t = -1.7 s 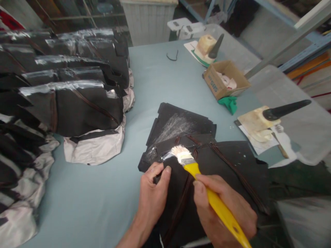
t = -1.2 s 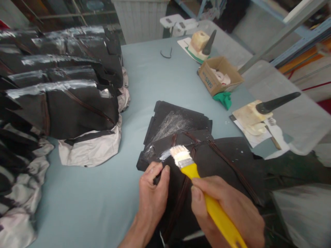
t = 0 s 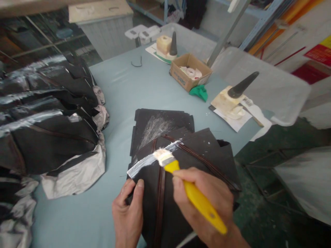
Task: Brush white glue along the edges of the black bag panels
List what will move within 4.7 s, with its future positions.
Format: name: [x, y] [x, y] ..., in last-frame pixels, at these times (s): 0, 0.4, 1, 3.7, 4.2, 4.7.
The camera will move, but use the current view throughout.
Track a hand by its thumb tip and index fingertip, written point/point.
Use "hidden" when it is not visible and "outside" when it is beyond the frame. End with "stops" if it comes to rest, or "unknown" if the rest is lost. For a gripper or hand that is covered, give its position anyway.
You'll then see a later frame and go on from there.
yellow-handled glue brush: [189, 187] [202, 179] [187, 183] [259, 152] [266, 162] hidden
black bag panel with brown straps: [181, 186] [182, 189] [179, 187] hidden [194, 193] [198, 203]
right hand: [176, 177]/[173, 183] [186, 172]/[184, 178] [179, 173]/[176, 179] [246, 144]/[243, 151] [241, 155]/[235, 153] unknown

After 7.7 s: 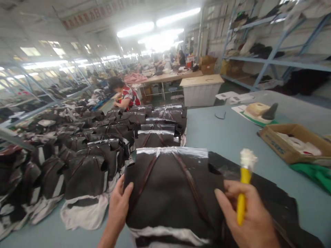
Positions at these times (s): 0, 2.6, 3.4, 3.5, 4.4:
black bag panel with brown straps: [171, 193] [156, 155] stops
black bag panel with brown straps: hidden outside outside outside [278, 242]
left hand: [132, 182]/[129, 173] [207, 202]/[196, 198] [230, 206]/[223, 209] [230, 208]/[222, 208] [241, 216]/[237, 217]

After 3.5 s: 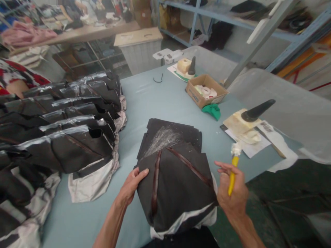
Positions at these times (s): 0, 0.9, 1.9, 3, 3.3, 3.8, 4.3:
yellow-handled glue brush: [233, 170] [181, 179] [146, 188] [166, 173] [174, 165] [149, 181] [150, 182]
black bag panel with brown straps: [177, 187] [168, 181] [172, 174] [169, 181] [170, 181] [166, 177] [168, 179]
left hand: [150, 170]/[151, 169] [146, 176]/[152, 174] [149, 179]/[145, 189] [148, 180]/[150, 183] [146, 179]/[150, 185] [145, 180]/[146, 188] [144, 178]/[149, 180]
right hand: [221, 172]/[221, 166] [177, 185]/[175, 181] [139, 194]/[136, 191] [162, 174]/[158, 175] [165, 169]/[161, 169] [146, 180]/[141, 180] [145, 186]/[139, 187]

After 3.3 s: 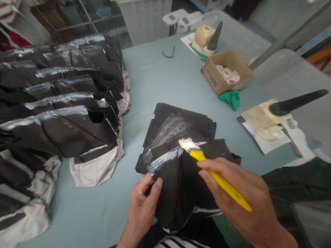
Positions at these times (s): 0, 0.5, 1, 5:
yellow-handled glue brush: [213, 172] [176, 190] [184, 197] [246, 162]
left hand: [162, 177]/[165, 181] [162, 178]/[161, 187] [159, 176]/[164, 176] [159, 176]/[153, 179]
right hand: [198, 175]/[193, 175] [170, 187]/[164, 187] [176, 202]/[168, 202] [233, 156]/[228, 160]

